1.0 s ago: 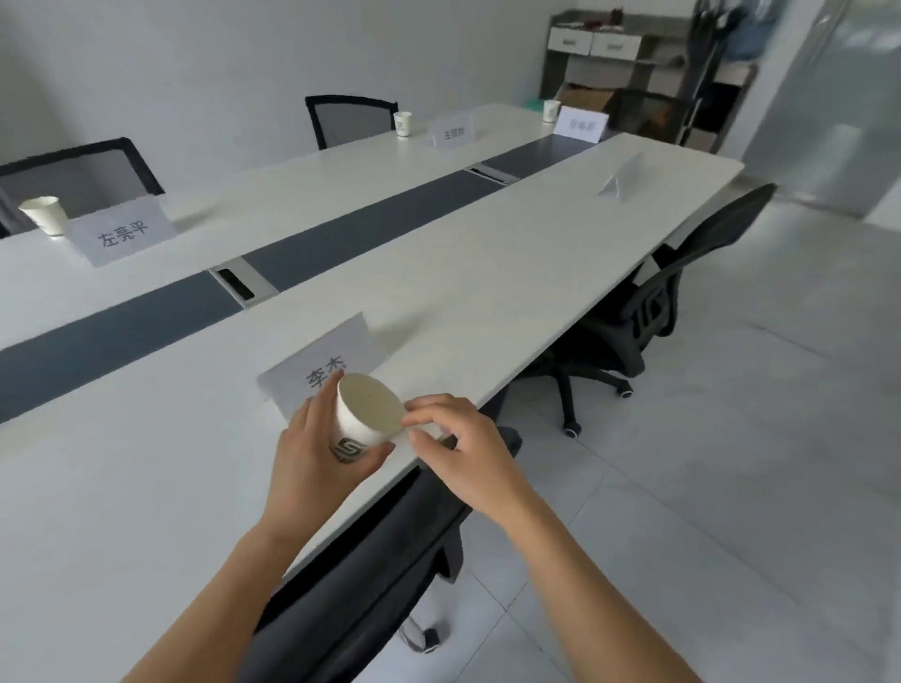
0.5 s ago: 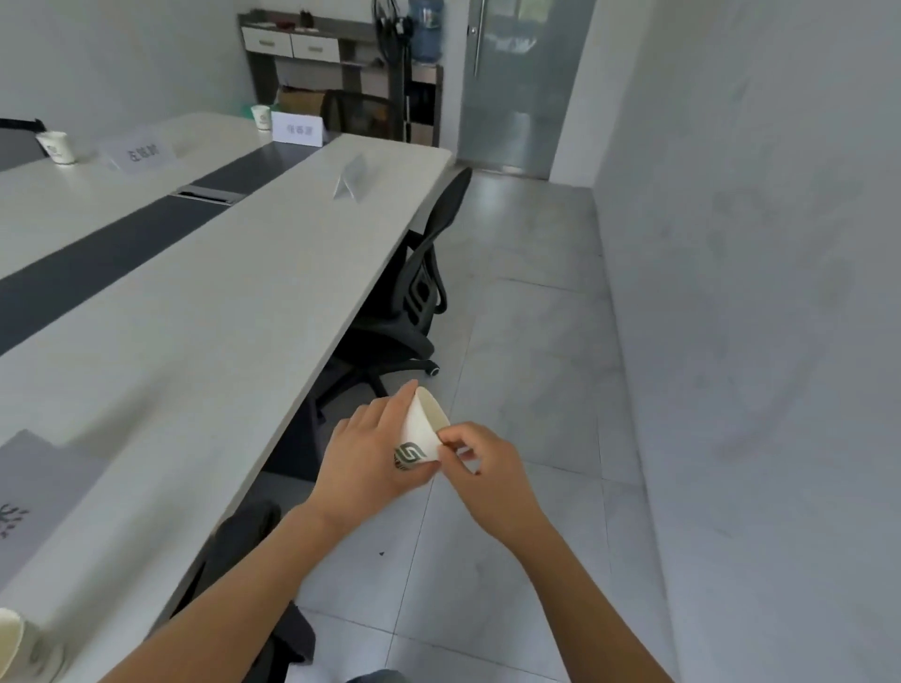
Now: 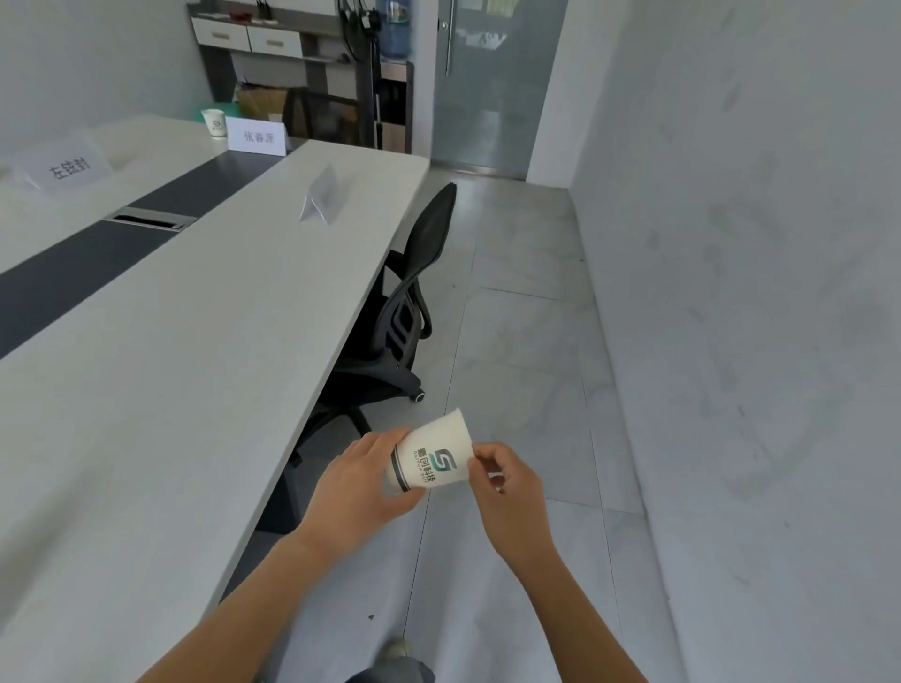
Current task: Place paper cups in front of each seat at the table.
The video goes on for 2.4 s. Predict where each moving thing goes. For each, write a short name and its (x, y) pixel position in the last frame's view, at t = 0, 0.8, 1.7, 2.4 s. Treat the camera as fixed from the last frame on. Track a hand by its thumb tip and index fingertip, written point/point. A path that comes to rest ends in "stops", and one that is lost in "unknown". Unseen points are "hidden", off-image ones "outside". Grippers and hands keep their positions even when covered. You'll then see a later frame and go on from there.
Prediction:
white paper cup with green logo: (432, 453) (479, 297) (499, 215) (422, 157)
left hand: (425, 490)/(412, 422) (457, 305)/(441, 284) (383, 235)/(363, 236) (373, 229)/(346, 235)
right hand: (471, 454)/(464, 450) (498, 303)/(496, 297) (502, 218)/(500, 215) (426, 164)/(424, 163)

